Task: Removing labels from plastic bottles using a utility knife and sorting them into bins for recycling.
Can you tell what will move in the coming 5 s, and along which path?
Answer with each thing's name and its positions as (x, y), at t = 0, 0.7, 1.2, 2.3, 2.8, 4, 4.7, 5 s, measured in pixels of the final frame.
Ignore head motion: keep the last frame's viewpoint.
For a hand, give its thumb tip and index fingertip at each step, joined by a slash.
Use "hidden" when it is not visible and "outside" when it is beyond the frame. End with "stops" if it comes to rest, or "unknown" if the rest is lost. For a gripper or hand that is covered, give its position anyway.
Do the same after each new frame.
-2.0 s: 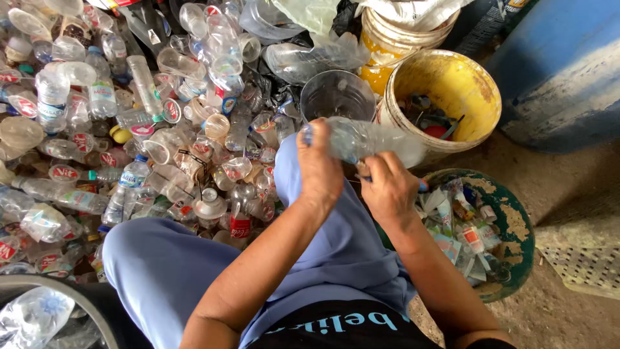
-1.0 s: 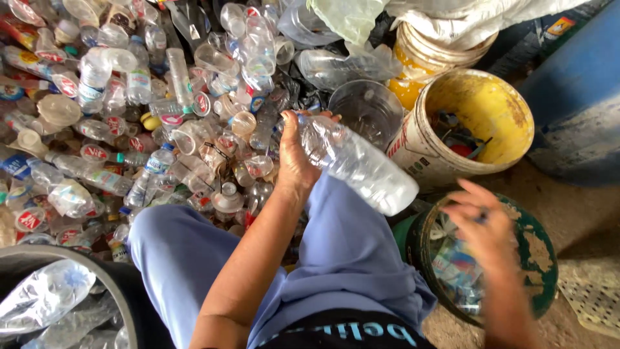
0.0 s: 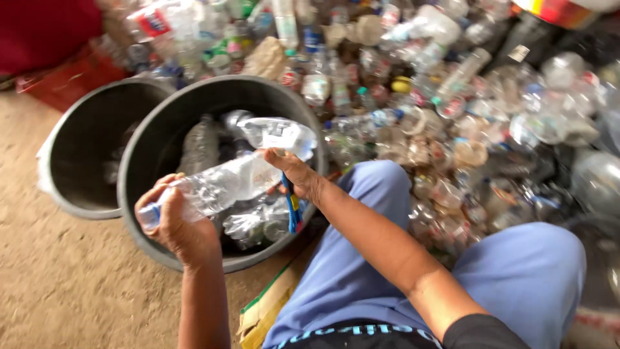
blue utility knife: (292, 202) (290, 193) (289, 188) (329, 176) (323, 179) (348, 165) (419, 140) (433, 137)
clear plastic bottle with blue neck ring: (218, 188) (239, 209) (244, 218) (250, 208) stops
left hand: (174, 186)/(162, 192) (261, 236)/(259, 221) (280, 220)/(275, 220) (213, 191)/(195, 182) (216, 190)/(189, 190) (227, 182)/(221, 181) (215, 181)/(189, 180) (224, 176)/(201, 170)
right hand: (269, 151)/(262, 156) (210, 213)/(221, 200) (234, 210)/(242, 196) (313, 154)/(312, 147) (301, 172)/(295, 165) (331, 163)/(329, 157) (402, 134)/(402, 128) (416, 128)/(416, 123)

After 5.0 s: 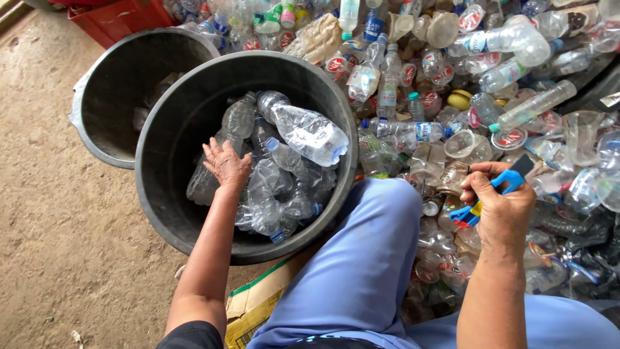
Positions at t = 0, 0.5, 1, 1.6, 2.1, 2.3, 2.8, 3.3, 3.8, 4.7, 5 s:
blue utility knife: (492, 192) (500, 196) (489, 192) (417, 198) (588, 284) outside outside outside outside outside outside
clear plastic bottle with blue neck ring: (266, 198) (266, 198) (266, 198) (333, 152) (516, 219) (588, 257) outside outside outside outside outside
left hand: (249, 155)/(228, 143) (245, 162)/(214, 141) (255, 158)/(240, 156) (308, 102)/(307, 109) (534, 161)/(520, 158) (619, 197)/(602, 199) outside outside outside outside outside
right hand: (475, 175)/(477, 169) (484, 178)/(487, 171) (475, 173)/(479, 168) (372, 212)/(398, 171) (544, 265)/(569, 253) outside outside outside outside outside outside

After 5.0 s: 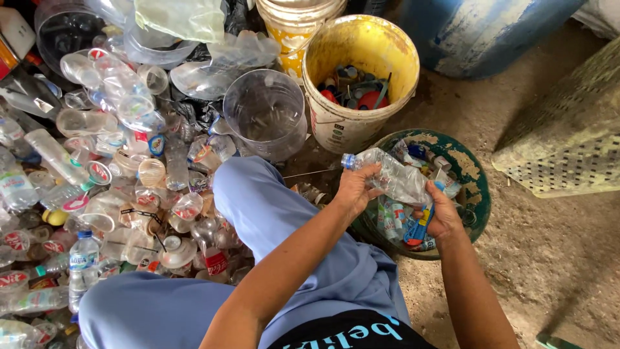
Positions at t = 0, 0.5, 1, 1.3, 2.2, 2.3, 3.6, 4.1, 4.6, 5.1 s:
blue utility knife: (426, 211) (435, 190) (381, 77) (384, 9) (369, 57) (364, 67) outside outside outside outside
clear plastic bottle with blue neck ring: (394, 176) (391, 168) (326, 125) (355, 105) (342, 105) (336, 104) outside outside outside outside
left hand: (379, 165)/(365, 163) (363, 150)/(360, 159) (310, 90)/(294, 89) (357, 69)/(339, 58) (361, 73)/(340, 58) (343, 74)/(318, 61) outside outside outside outside
right hand: (429, 179)/(425, 187) (431, 168)/(432, 162) (352, 74)/(364, 66) (363, 19)/(367, 20) (356, 45)/(363, 52) (354, 52)/(359, 59) outside outside outside outside

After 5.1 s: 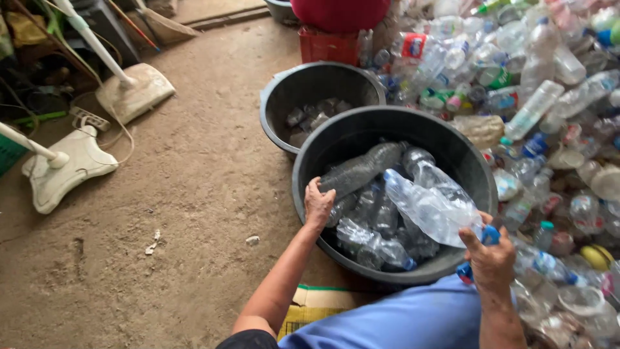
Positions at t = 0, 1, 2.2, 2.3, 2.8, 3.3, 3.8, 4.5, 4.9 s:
blue utility knife: (481, 247) (372, 195) outside outside outside outside outside outside outside
clear plastic bottle with blue neck ring: (434, 209) (374, 227) (385, 212) stops
clear Aqua water bottle: (539, 264) (539, 264) (539, 264) (539, 264) (539, 264) (539, 264) (539, 264) (539, 264) (553, 271)
left hand: (331, 191)/(318, 179) (382, 270)/(390, 267) (390, 244)/(399, 237) (390, 241)/(395, 236) (386, 238)/(388, 236) (386, 237)/(387, 236) (387, 237)/(388, 236) (541, 249)/(558, 250) (558, 279)/(564, 261)
right hand: (460, 233)/(474, 217) (352, 214)/(363, 213) outside/(613, 347) outside outside outside outside outside outside

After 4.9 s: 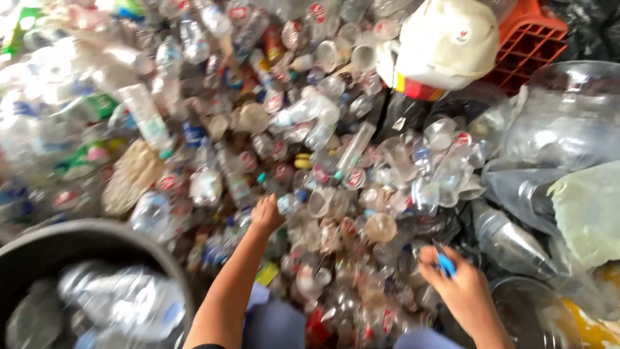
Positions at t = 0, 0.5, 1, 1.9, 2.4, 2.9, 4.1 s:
blue utility knife: (445, 263) (456, 285) (477, 289) outside outside outside outside
clear Aqua water bottle: (281, 207) (295, 203) (391, 268) outside (390, 325) (369, 330) outside
left hand: (283, 213)/(274, 199) (298, 219)/(284, 207) (379, 291)/(388, 239) outside/(452, 332) (362, 289)/(393, 280) (349, 302)/(363, 277) outside
right hand: (423, 272)/(426, 258) (435, 292)/(440, 278) (458, 285)/(463, 266) outside outside outside/(420, 343) outside

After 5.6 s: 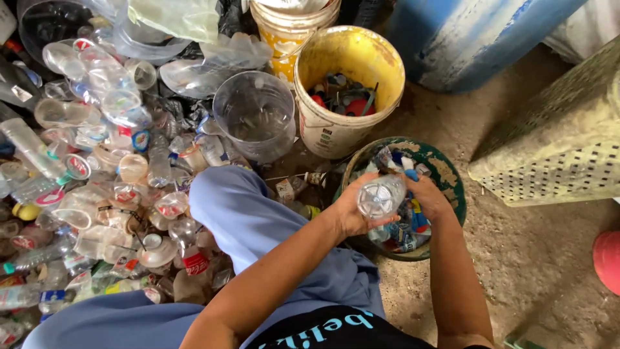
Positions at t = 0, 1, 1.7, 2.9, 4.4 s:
blue utility knife: (415, 194) (418, 211) (206, 239) outside (169, 231)
clear Aqua water bottle: (381, 197) (366, 159) (122, 303) outside hidden
left hand: (376, 172)/(387, 188) (376, 169)/(366, 156) outside/(28, 340) outside (31, 295)/(33, 290)
right hand: (400, 173)/(401, 182) (415, 205)/(420, 178) (192, 217)/(177, 211) outside (145, 236)/(153, 232)

